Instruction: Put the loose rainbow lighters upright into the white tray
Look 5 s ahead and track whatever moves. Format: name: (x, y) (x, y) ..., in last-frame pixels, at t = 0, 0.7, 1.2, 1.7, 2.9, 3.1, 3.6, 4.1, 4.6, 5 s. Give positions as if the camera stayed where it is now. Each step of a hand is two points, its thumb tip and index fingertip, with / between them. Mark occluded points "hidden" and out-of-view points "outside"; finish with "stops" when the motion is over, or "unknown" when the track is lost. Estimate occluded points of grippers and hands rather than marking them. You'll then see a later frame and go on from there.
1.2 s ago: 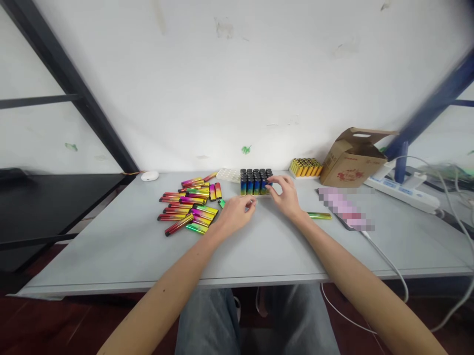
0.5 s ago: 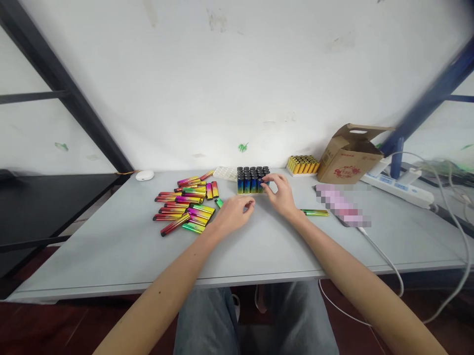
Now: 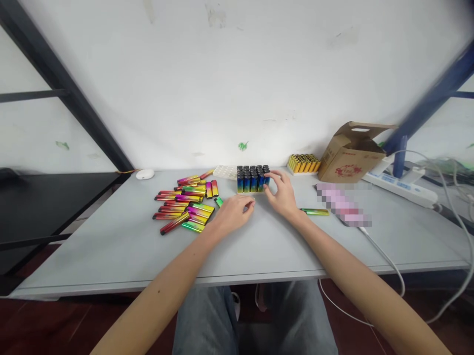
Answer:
green-gold gradient lighter: (316, 212) (318, 213) (284, 192) (277, 197) (242, 194) (241, 193) (244, 199) stops
left hand: (252, 205)/(254, 209) (252, 206)/(254, 211) (254, 206)/(256, 210) (259, 206)/(260, 206) (246, 187)/(247, 191) (248, 187)/(249, 188) (241, 181)/(249, 195) (242, 188)/(244, 197) (244, 192)/(246, 198) (245, 192)/(247, 199)
right hand: (266, 185)/(264, 176) (301, 213)/(297, 201) (278, 195)/(280, 190) (274, 192)/(270, 181) (303, 167)/(280, 168) stops

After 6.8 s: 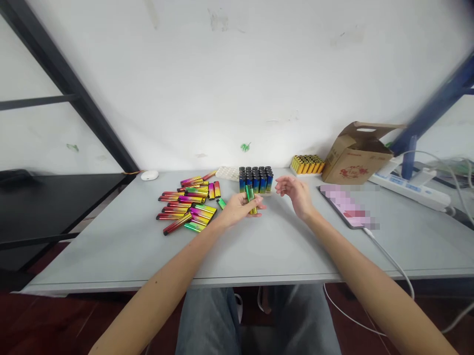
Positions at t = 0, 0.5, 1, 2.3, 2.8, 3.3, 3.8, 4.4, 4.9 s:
green-gold gradient lighter: (251, 200) (254, 201) (256, 204) (271, 185) stops
left hand: (263, 197)/(261, 201) (268, 205)/(266, 206) (271, 211)/(267, 214) (244, 186)/(244, 187) (235, 188)/(237, 182) (241, 196)/(243, 187) (245, 198)/(242, 189) (243, 198)/(244, 195) (244, 196)/(246, 190)
right hand: (288, 177)/(277, 183) (267, 194)/(261, 191) (260, 201)/(259, 191) (277, 183)/(277, 177) (278, 181)/(274, 177) (279, 175)/(273, 172) (276, 178)/(269, 177) (264, 196)/(264, 176) (266, 193)/(265, 182)

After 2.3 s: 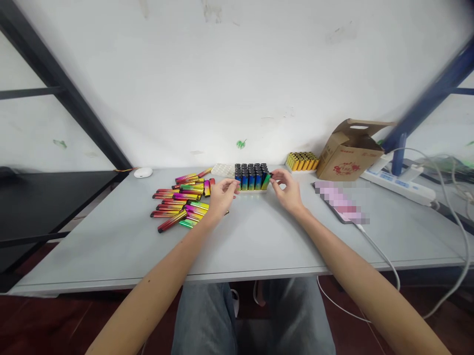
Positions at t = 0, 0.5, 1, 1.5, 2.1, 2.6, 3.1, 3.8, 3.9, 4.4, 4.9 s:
green-gold gradient lighter: (266, 181) (265, 181) (265, 181) (265, 181) (265, 181) (265, 181) (271, 179) (282, 163) stops
white tray filled with blue lighters: (251, 179) (251, 179) (251, 179) (251, 179) (251, 178) (251, 178) (257, 177) (273, 168) (268, 162) stops
left hand: (239, 182)/(240, 183) (231, 185)/(232, 179) (236, 193)/(238, 184) (240, 194)/(238, 186) (238, 195)/(240, 192) (239, 192)/(241, 187) (247, 196)/(246, 183) (265, 193)/(256, 179) (265, 197)/(257, 180) (266, 201)/(263, 185) (262, 194)/(260, 182)
right hand: (272, 180)/(272, 174) (273, 178)/(269, 173) (274, 172)/(269, 169) (271, 175)/(264, 174) (259, 193)/(260, 173) (261, 190)/(261, 179) (268, 188)/(266, 182) (281, 181)/(287, 172) (279, 181)/(284, 171) (264, 193)/(277, 180) (264, 187)/(273, 177)

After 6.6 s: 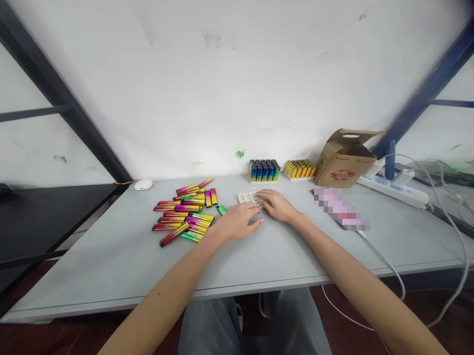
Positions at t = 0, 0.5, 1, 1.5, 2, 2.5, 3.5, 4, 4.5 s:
white slotted tray: (250, 200) (251, 203) (252, 202) (252, 205) (252, 208) (258, 207) stops
red-gold gradient lighter: (205, 182) (205, 182) (214, 183) (237, 195) (243, 196) (253, 194) (262, 192) (268, 193) (270, 188)
left hand: (260, 220)/(261, 213) (222, 193)/(218, 185) (221, 189)/(216, 185) (232, 198)/(237, 193) (230, 200)/(236, 193) (246, 211)/(247, 200) (246, 213)/(248, 204) stops
right hand: (260, 201)/(254, 196) (264, 202)/(257, 199) (259, 201)/(257, 195) (257, 201)/(255, 195) (254, 205)/(252, 195) (260, 195)/(259, 191) (262, 193)/(256, 195) (265, 194)/(267, 192) (266, 186)/(265, 187)

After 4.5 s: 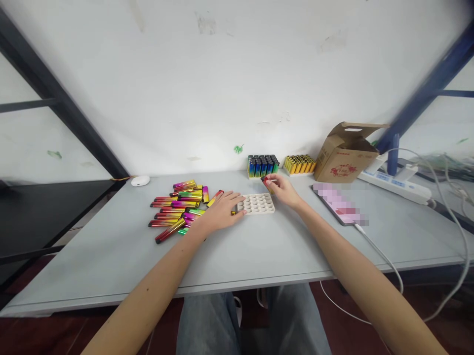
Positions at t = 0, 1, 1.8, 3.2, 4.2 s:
red-gold gradient lighter: (268, 183) (272, 185) (273, 186) (267, 189) (243, 189)
left hand: (245, 211)/(246, 200) (245, 214)/(248, 200) (246, 213)/(249, 200) (247, 214)/(248, 199) (233, 210)/(225, 187)
right hand: (265, 182)/(264, 183) (273, 175)/(273, 189) (270, 178)/(276, 190) (272, 177)/(259, 178) (241, 191)/(239, 180)

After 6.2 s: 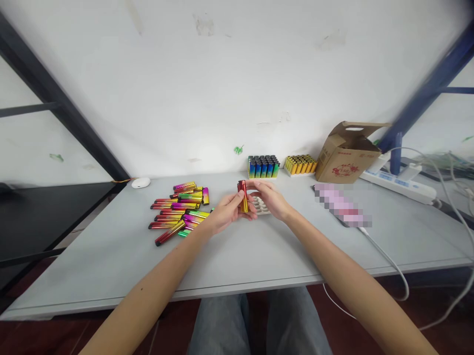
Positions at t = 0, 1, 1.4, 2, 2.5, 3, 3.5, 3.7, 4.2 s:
red-gold gradient lighter: (244, 197) (225, 187) (223, 191) (227, 195) (231, 197) (232, 201) (236, 196) (239, 198) (242, 196)
left hand: (246, 190)/(252, 202) (226, 181)/(234, 183) (217, 178)/(229, 185) (227, 187)/(229, 194) (231, 189)/(234, 197) (233, 190)/(236, 200) (236, 190)/(241, 193) (244, 193)/(247, 193) (250, 198)/(253, 194)
right hand: (253, 181)/(243, 186) (276, 166)/(254, 171) (280, 166)/(257, 170) (281, 168)/(260, 170) (281, 167)/(260, 170) (280, 167)/(260, 171) (281, 166)/(261, 171) (262, 174)/(254, 177) (247, 189)/(248, 185)

